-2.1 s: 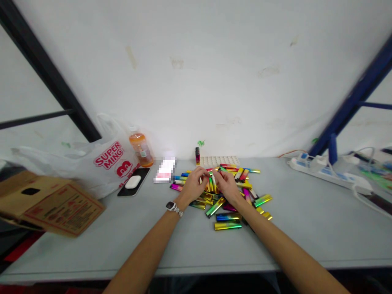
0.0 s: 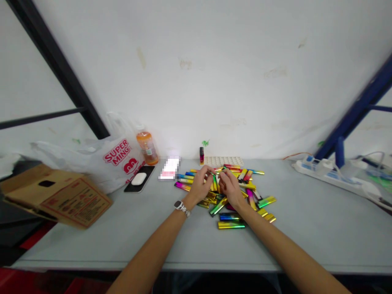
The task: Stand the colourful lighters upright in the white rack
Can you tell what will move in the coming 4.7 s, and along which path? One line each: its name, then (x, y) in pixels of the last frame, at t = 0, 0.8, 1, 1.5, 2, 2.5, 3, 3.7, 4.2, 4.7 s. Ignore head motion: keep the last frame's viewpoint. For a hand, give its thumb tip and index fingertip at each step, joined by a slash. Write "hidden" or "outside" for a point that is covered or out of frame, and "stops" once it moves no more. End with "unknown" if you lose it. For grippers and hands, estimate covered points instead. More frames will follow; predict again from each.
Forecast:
red and gold lighter: (218, 178) (214, 156) (210, 151) (207, 151) stops
blue and gold lighter: hidden hidden hidden hidden hidden hidden hidden (225, 165) (226, 173) (226, 175)
left hand: (213, 176)/(216, 175) (217, 155)/(217, 153) (212, 149)/(213, 147) (208, 149)/(208, 148) (208, 149)/(208, 149) (205, 148)/(206, 150) (206, 150)/(208, 150) (210, 171)/(215, 172) (214, 179)/(219, 181) (215, 180)/(220, 182)
right hand: (220, 174)/(221, 179) (227, 174)/(230, 165) (227, 172)/(230, 165) (225, 173)/(227, 166) (226, 173)/(226, 168) (230, 171)/(229, 168) (229, 176)/(229, 174) (220, 166)/(224, 170) (227, 164)/(223, 179) (227, 167)/(225, 181)

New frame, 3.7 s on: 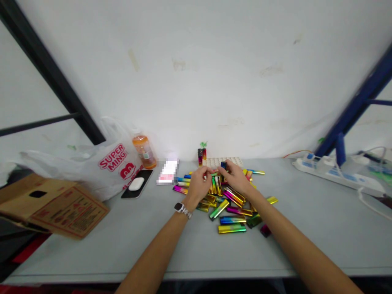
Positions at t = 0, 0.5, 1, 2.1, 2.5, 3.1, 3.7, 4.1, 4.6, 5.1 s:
blue and gold lighter: (224, 167) (225, 176) (225, 177) (225, 178) (222, 177) (218, 177) (205, 154) (206, 155) (204, 157) hidden
left hand: (208, 173)/(214, 174) (213, 182)/(219, 183) (214, 183)/(220, 185) (214, 183)/(220, 185) (213, 179)/(219, 181) (218, 173)/(217, 171) (207, 150)/(208, 150) (207, 152)/(207, 152) stops
right hand: (218, 168)/(223, 172) (226, 166)/(222, 182) stops

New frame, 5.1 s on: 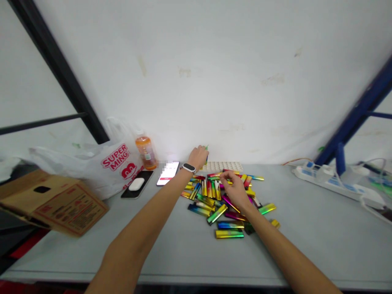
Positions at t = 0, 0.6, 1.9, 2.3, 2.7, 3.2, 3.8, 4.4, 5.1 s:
pink and gold lighter: hidden hidden (226, 180) (224, 180) (225, 181) (225, 181) (217, 178) (206, 158) (206, 161)
left hand: (205, 155)/(207, 158) (207, 158)/(210, 156) (211, 185)/(215, 186) (212, 185)/(215, 187) (212, 185)/(215, 187) (212, 186)/(215, 187) (218, 174)/(217, 172) (208, 156)/(209, 153) (208, 157)/(208, 158)
right hand: (222, 176)/(220, 179) (218, 187)/(221, 188) (226, 171)/(224, 185) (224, 173)/(223, 186) (224, 172)/(224, 187) (225, 172)/(223, 188) (219, 173)/(218, 176) (221, 174)/(222, 172) (220, 176)/(219, 177)

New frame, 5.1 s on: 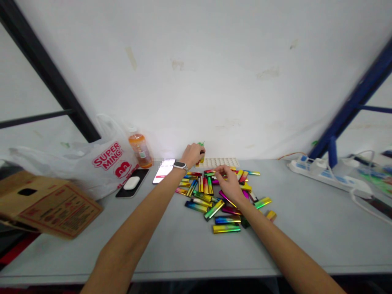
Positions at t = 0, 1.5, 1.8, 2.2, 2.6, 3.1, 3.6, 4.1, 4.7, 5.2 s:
green and gold lighter: hidden (212, 177) (220, 172) (218, 174) (220, 175) (221, 175) (221, 176) (220, 179) (205, 159) (202, 157)
left hand: (204, 154)/(204, 155) (201, 173)/(204, 172) (202, 175)/(206, 175) (208, 176)/(212, 177) (210, 180)/(215, 181) (210, 180)/(215, 181) (211, 180)/(215, 181) (209, 177)/(213, 174) (206, 157)/(205, 154) (204, 155)/(206, 154)
right hand: (216, 173)/(215, 173) (209, 182)/(215, 185) (217, 176)/(219, 175) (216, 170)/(219, 179) (217, 172)/(219, 181) (216, 170)/(220, 181) (217, 172)/(219, 181) (220, 170)/(218, 182) (222, 167)/(218, 166) (221, 168)/(217, 170)

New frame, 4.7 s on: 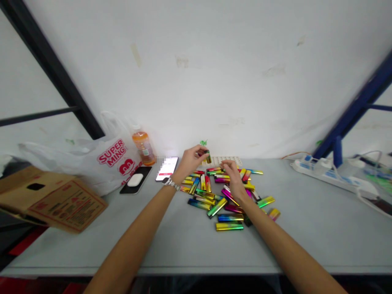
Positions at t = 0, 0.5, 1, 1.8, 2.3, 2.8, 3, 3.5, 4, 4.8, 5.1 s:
green and gold lighter: hidden hidden hidden (211, 173) (213, 165) (223, 171) (227, 175) (225, 177) (221, 178) (225, 179) (225, 179)
left hand: (209, 155)/(209, 152) (208, 153)/(209, 152) (206, 154)/(207, 154) (202, 163)/(207, 157) (201, 173)/(204, 174) (205, 178)/(208, 179) stops
right hand: (226, 165)/(222, 164) (225, 166)/(220, 168) (224, 166)/(220, 170) (214, 176)/(212, 172) (211, 167)/(211, 167) (222, 163)/(219, 176) (227, 164)/(223, 181) (225, 169)/(220, 182) (222, 167)/(219, 175) (219, 176)/(222, 184) (218, 176)/(221, 185)

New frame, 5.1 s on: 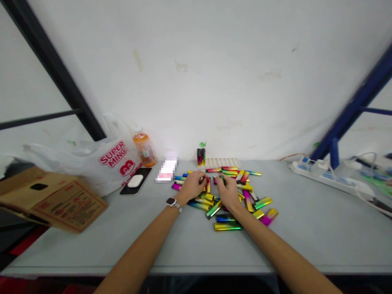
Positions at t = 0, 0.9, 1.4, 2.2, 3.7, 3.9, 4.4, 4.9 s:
green and gold lighter: (223, 180) (222, 179) (205, 157) (203, 156) (203, 159) stops
magenta and gold lighter: hidden hidden hidden hidden hidden hidden (217, 188) (219, 174)
left hand: (205, 180)/(209, 181) (221, 177)/(221, 175) (207, 154)/(207, 153) (204, 158)/(204, 158) (202, 181)/(205, 182) (203, 180)/(206, 181) (221, 196)/(220, 193) (216, 180)/(215, 177)
right hand: (217, 177)/(219, 185) (224, 171)/(220, 173) (226, 168)/(224, 169) (222, 173)/(221, 173) (218, 165)/(216, 171) (212, 173)/(214, 177) (222, 166)/(222, 173) (217, 172)/(215, 174)

